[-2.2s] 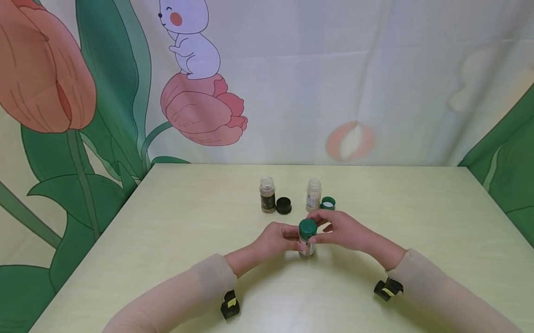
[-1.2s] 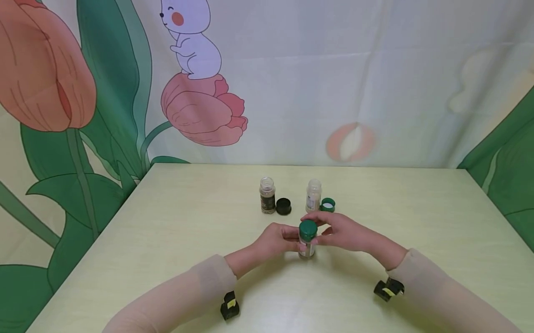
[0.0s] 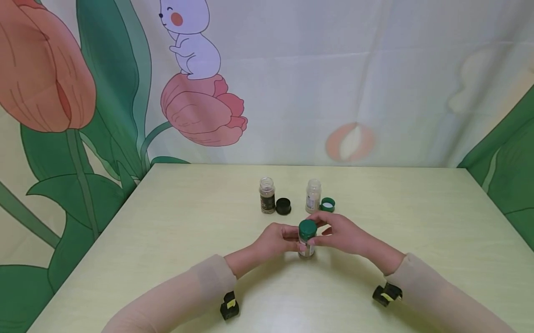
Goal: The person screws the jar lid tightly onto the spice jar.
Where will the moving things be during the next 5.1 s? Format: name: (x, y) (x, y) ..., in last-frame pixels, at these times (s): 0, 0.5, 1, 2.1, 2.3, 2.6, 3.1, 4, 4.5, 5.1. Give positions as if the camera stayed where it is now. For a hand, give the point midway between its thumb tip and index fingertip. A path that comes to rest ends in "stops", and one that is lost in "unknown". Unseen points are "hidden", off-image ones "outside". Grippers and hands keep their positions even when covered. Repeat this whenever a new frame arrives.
clear spice jar with brown seasoning: (306, 247) (306, 247) (307, 246) (294, 243) (290, 241) (280, 238) (260, 231) (233, 212) (215, 205) (202, 201)
green jar lid: (307, 228) (307, 228) (307, 229) (294, 225) (288, 223) (278, 221) (257, 214) (228, 196) (209, 189) (196, 187)
left hand: (298, 232) (298, 232) (298, 232) (285, 228) (281, 228) (273, 226) (255, 219) (229, 203) (213, 196) (201, 193)
right hand: (295, 226) (295, 226) (307, 233) (317, 240) (318, 239) (318, 239) (319, 237) (318, 241) stops

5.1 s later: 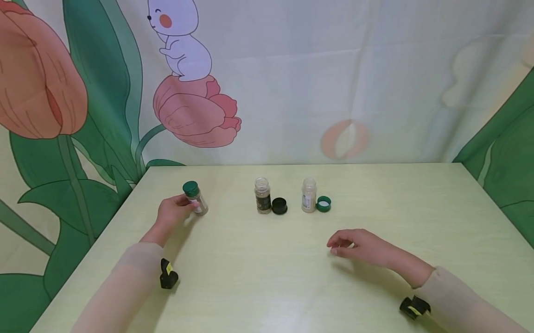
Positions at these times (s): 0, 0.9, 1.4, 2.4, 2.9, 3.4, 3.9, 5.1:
left hand: (197, 195) (190, 195) (188, 197) (250, 221) (287, 197) (294, 186) (299, 188) (300, 191)
right hand: (315, 241) (316, 242) (315, 244) (321, 243) (323, 242) (324, 235) (321, 217) (316, 197)

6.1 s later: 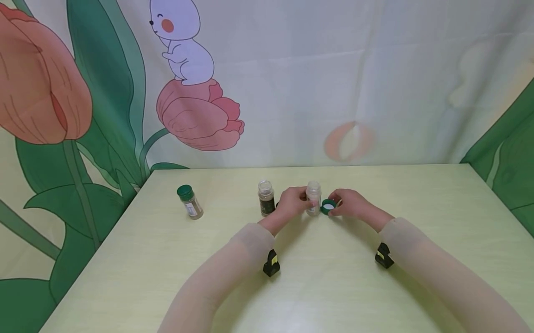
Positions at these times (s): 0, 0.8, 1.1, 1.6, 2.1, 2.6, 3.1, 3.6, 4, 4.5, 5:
clear spice jar with white seasoning: (313, 198) (314, 202) (314, 206) (313, 211) (311, 219) (311, 236) (307, 243) (304, 247) stops
green jar lid: (328, 206) (330, 208) (332, 211) (334, 216) (336, 223) (336, 230) (333, 234) (327, 238) (324, 239) stops
left hand: (304, 193) (305, 197) (304, 200) (303, 205) (302, 212) (301, 228) (297, 233) stops
right hand: (316, 202) (318, 204) (319, 206) (320, 210) (321, 218) (321, 224) (319, 228) (313, 231) stops

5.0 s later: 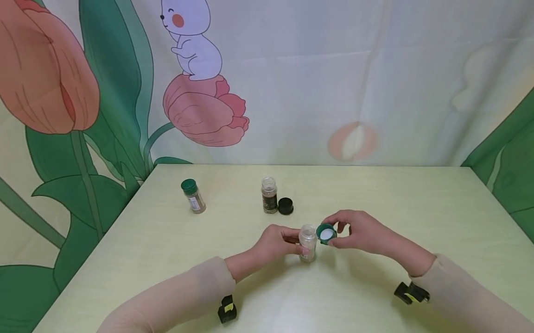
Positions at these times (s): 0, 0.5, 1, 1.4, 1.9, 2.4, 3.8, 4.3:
green jar lid: (326, 233) (326, 232) (326, 231) (321, 227) (312, 225) (310, 227) stops
right hand: (312, 228) (312, 227) (309, 225) (305, 224) (298, 224) stops

